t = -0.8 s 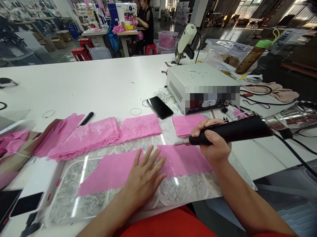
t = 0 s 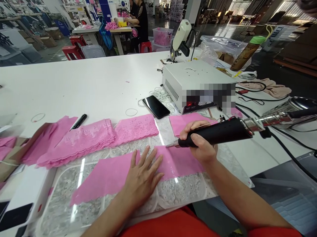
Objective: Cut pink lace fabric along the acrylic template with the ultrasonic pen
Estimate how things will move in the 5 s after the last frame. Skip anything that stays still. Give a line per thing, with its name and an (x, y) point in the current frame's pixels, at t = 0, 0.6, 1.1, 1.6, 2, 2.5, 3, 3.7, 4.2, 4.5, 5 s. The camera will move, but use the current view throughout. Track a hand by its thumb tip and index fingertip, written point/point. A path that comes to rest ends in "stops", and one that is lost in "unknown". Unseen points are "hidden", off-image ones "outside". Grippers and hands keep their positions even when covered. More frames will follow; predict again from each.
black ultrasonic pen: (220, 133) (264, 129) (250, 129) (277, 127) (275, 126) (296, 134) outside outside outside outside outside
left hand: (160, 170)/(163, 157) (157, 169)/(163, 156) (156, 169)/(163, 156) (156, 168)/(163, 155) (156, 168)/(162, 155) (156, 168)/(163, 154) (156, 168)/(163, 154) (156, 168)/(164, 153) (156, 169)/(165, 154) (178, 174)/(190, 162) (217, 181)/(220, 170)
right hand: (192, 134)/(193, 130) (223, 130)/(225, 125) (213, 131)/(215, 128) (231, 130)/(234, 127) (229, 128)/(233, 126) (241, 137)/(244, 133) (255, 140)/(258, 135) (259, 144)/(261, 140) (290, 157)/(288, 151) (303, 162)/(299, 154) (309, 161)/(302, 152)

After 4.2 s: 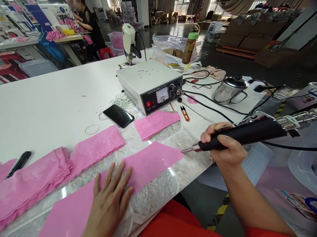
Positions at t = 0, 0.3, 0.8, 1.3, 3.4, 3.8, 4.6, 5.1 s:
black ultrasonic pen: (244, 134) (262, 137) (273, 129) (259, 128) (164, 223) stops
layered pink lace panel: (72, 212) (72, 212) (72, 212) (72, 212) (72, 212) (72, 212) (75, 231) outside
layered pink lace panel: (150, 163) (150, 163) (150, 163) (150, 163) (78, 220) (75, 224) (73, 227) outside
left hand: (127, 187)/(132, 168) (145, 185)/(154, 167) (185, 174)/(186, 162) (184, 172)/(186, 163) outside outside outside outside
right hand: (219, 136)/(218, 131) (226, 137)/(224, 131) (230, 136)/(226, 129) (223, 135)/(220, 129) (174, 183)/(175, 177) (116, 212)/(112, 215) (109, 221)/(108, 226) (25, 162)/(40, 165)

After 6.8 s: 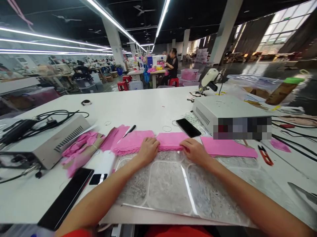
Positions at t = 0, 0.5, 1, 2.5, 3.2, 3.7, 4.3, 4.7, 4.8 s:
pink lace piece: (171, 140) (162, 173) (163, 175) stops
pink lace piece: hidden (173, 141) (173, 141) (178, 143) (175, 144) (180, 143) stops
left hand: (159, 147)/(158, 146) (137, 184)/(140, 184) (156, 150)/(158, 147) (162, 147)/(163, 150) (163, 145)/(163, 150) (163, 149)/(164, 152) stops
right hand: (184, 147)/(179, 148) (175, 186)/(169, 191) (164, 148)/(163, 149) (182, 150)/(180, 152) (181, 148)/(181, 151) (169, 150)/(171, 154) (169, 148)/(173, 152) (167, 151)/(170, 153) (168, 149)/(170, 152)

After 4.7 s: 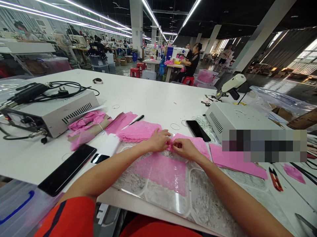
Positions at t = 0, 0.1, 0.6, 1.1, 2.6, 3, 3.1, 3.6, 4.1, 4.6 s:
pink lace piece: (188, 143) (188, 143) (188, 145) (198, 143) (245, 201) stops
plain pink mesh piece: hidden hidden hidden hidden (237, 156) (234, 155) (233, 155) (238, 156) (243, 197) (241, 197)
plain pink mesh piece: hidden hidden hidden hidden (227, 156) (225, 156) (224, 155) (228, 157) (232, 197) (231, 198)
left hand: (168, 145)/(168, 147) (168, 145)/(168, 147) (178, 147)/(176, 144) (183, 139)/(180, 137) (222, 154)/(219, 148) (223, 157)/(220, 151) (224, 156)/(221, 150) (235, 159)/(228, 156) (219, 194)/(216, 196) (220, 196)/(220, 200)
right hand: (173, 147)/(175, 151) (174, 146)/(175, 150) (190, 133)/(191, 135) (206, 132)/(206, 134) (256, 166)/(251, 166) (246, 164)/(243, 164) (244, 164)/(240, 161) (249, 165)/(245, 162) (276, 221)/(266, 217) (278, 225)/(266, 218)

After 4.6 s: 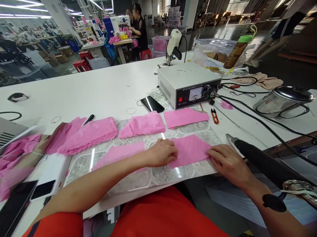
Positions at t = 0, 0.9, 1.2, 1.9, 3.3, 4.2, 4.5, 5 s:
plain pink mesh piece: (188, 149) (184, 149) (185, 149) (179, 150) (131, 159) (129, 154) (128, 161) (129, 160)
left hand: (173, 158)/(174, 160) (171, 170)/(171, 168) (171, 166)/(171, 168) (171, 155)/(169, 159) (113, 162)/(113, 162) (105, 155)/(115, 147) (99, 163)/(112, 151) (102, 173)/(112, 167)
right hand: (212, 154)/(205, 154) (211, 153)/(205, 153) (211, 154)/(205, 153) (182, 162)/(181, 154) (133, 149)/(128, 151) (145, 158)/(146, 164) (143, 170)/(145, 175) (145, 155)/(143, 157)

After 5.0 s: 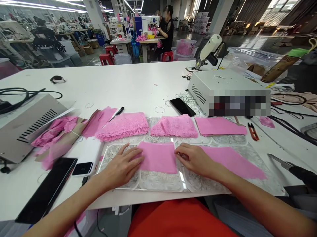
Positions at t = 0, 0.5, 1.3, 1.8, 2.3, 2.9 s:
black ultrasonic pen: (305, 175) (305, 175) (305, 175) outside outside outside
left hand: (136, 164)/(144, 159) (135, 165)/(144, 160) (149, 163)/(158, 155) (228, 165)/(239, 160) (228, 165)/(245, 163) (235, 168)/(254, 166)
right hand: (179, 155)/(176, 157) (177, 146)/(175, 148) (210, 160)/(206, 161) (298, 187)/outside unknown

